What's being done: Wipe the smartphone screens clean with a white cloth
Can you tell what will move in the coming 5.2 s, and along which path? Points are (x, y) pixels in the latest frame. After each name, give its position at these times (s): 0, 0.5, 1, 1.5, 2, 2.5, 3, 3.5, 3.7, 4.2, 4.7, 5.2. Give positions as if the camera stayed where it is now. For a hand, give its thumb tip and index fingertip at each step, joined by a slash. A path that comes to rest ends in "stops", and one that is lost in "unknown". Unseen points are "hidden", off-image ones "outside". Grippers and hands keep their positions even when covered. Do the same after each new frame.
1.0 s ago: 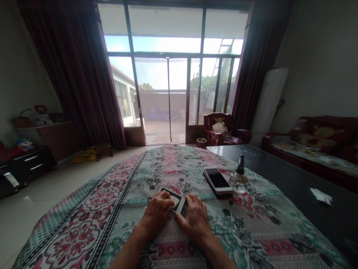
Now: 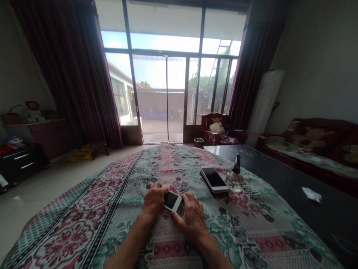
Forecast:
white cloth: (166, 188) (162, 194) (160, 195) (169, 190) (164, 187) (163, 198) (161, 188) (160, 184) (169, 187) (167, 192) (175, 192) (151, 219)
left hand: (164, 191)/(169, 193) (161, 199)/(165, 202) (156, 202)/(164, 200) (168, 195)/(172, 198) (163, 190)/(169, 191) (159, 203)/(167, 203) (158, 190)/(164, 192) (158, 187)/(164, 189) (168, 192)/(172, 195) (166, 198)/(168, 202) (174, 205)/(177, 199) (168, 204)/(169, 211)
right hand: (176, 212)/(180, 198) (177, 212)/(180, 197) (178, 212)/(180, 195) (178, 211)/(180, 195) (177, 211)/(181, 195) (177, 212)/(181, 196) (176, 209)/(181, 194) (176, 211)/(179, 198) (177, 209)/(179, 198) (177, 209)/(181, 198) (177, 207)/(182, 197) (184, 209)/(180, 197)

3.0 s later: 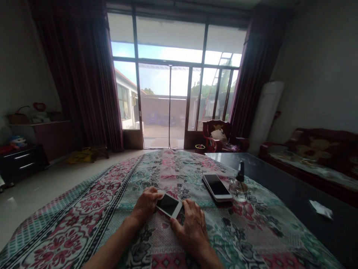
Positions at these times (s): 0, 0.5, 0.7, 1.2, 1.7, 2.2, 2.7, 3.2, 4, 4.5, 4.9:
white smartphone: (168, 205) (169, 205) (171, 207) (170, 205) (167, 201) (169, 202) (159, 199) (164, 203) (168, 209) (168, 209) (175, 205)
white cloth: (161, 194) (160, 190) (170, 194) (167, 199) (176, 199) (149, 227) (157, 223) (179, 223) (183, 218) (179, 218) (161, 216)
left hand: (158, 196)/(164, 198) (158, 193)/(164, 195) (168, 199)/(173, 202) (166, 205)/(168, 210) (174, 213)/(177, 207) (168, 211)/(169, 219) (153, 193)/(151, 200) (148, 211)/(162, 191) (165, 223)/(164, 200) (163, 220)/(162, 200) (163, 219)/(162, 203)
right hand: (176, 218)/(182, 201) (177, 220)/(180, 206) (178, 218)/(180, 206) (178, 217)/(182, 206) (178, 216)/(183, 205) (185, 218)/(181, 204) (172, 221)/(167, 202) (189, 208)/(183, 208) (184, 209)/(182, 198) (180, 211)/(178, 198) (166, 214)/(159, 203)

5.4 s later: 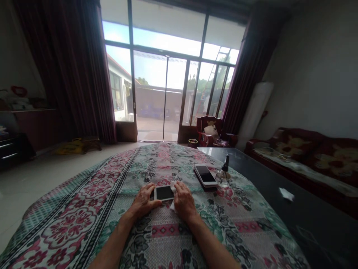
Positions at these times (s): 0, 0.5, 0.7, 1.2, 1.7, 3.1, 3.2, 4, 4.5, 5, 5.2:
white cloth: (173, 194) (163, 198) (172, 196) (163, 197) (173, 197) (173, 201) (172, 201) (176, 204) (170, 195) (177, 205) (183, 205)
right hand: (178, 193)/(174, 184) (164, 196)/(163, 186) (175, 194)/(173, 184) (165, 201)/(160, 194) (176, 192)/(174, 183) (177, 197)/(172, 190) (177, 198)/(172, 191) (180, 205)/(173, 196) (173, 191)/(168, 184) (181, 207)/(174, 198) (186, 205)/(177, 199)

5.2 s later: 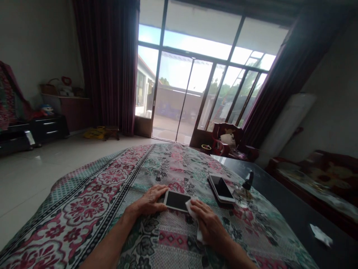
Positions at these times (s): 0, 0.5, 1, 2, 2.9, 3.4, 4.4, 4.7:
white smartphone: (178, 201) (168, 195) (175, 201) (172, 208) (173, 208) (172, 208) (171, 209) (169, 210)
white cloth: (194, 216) (171, 202) (182, 201) (185, 221) (186, 229) (180, 211) (177, 216) (176, 219)
left hand: (165, 208)/(169, 190) (166, 208)/(170, 190) (165, 209)/(170, 190) (166, 193)/(168, 195) (165, 198)/(171, 192) stops
right hand: (197, 217)/(188, 207) (178, 210)/(167, 201) (188, 207)/(179, 195) (185, 200)/(178, 198) (184, 212)/(176, 209) (180, 198)/(175, 196) (178, 201)/(172, 199) (175, 203)/(170, 201)

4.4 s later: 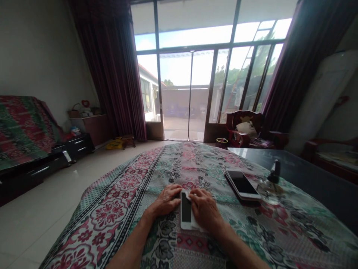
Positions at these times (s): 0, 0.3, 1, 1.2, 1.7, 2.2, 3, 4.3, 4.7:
white cloth: (194, 217) (193, 221) (193, 229) (189, 216) (192, 227) (189, 215) (189, 215) (193, 223) (195, 220)
right hand: (193, 201)/(187, 200) (190, 204)/(184, 203) (187, 208)/(184, 207) (186, 200)/(182, 199) (188, 206)/(186, 209) (185, 195)/(182, 196) (186, 196)/(181, 197) (189, 201)/(185, 201) (193, 201)/(188, 200)

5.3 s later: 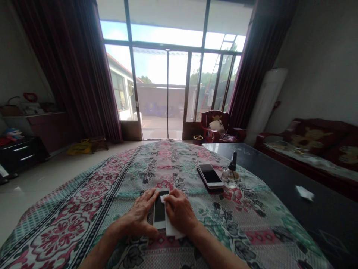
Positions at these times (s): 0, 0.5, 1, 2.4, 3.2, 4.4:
white smartphone: (161, 208) (161, 203) stops
white cloth: (171, 223) (168, 212) (173, 228) (175, 242) (170, 243) (170, 229)
left hand: (155, 239)/(160, 193) (158, 225)/(159, 187) (157, 222)/(156, 187) stops
right hand: (168, 203)/(164, 202) (166, 193)/(162, 193) (167, 206)/(162, 207) (169, 217)/(163, 218) (165, 216)/(161, 218) (171, 205)/(166, 205)

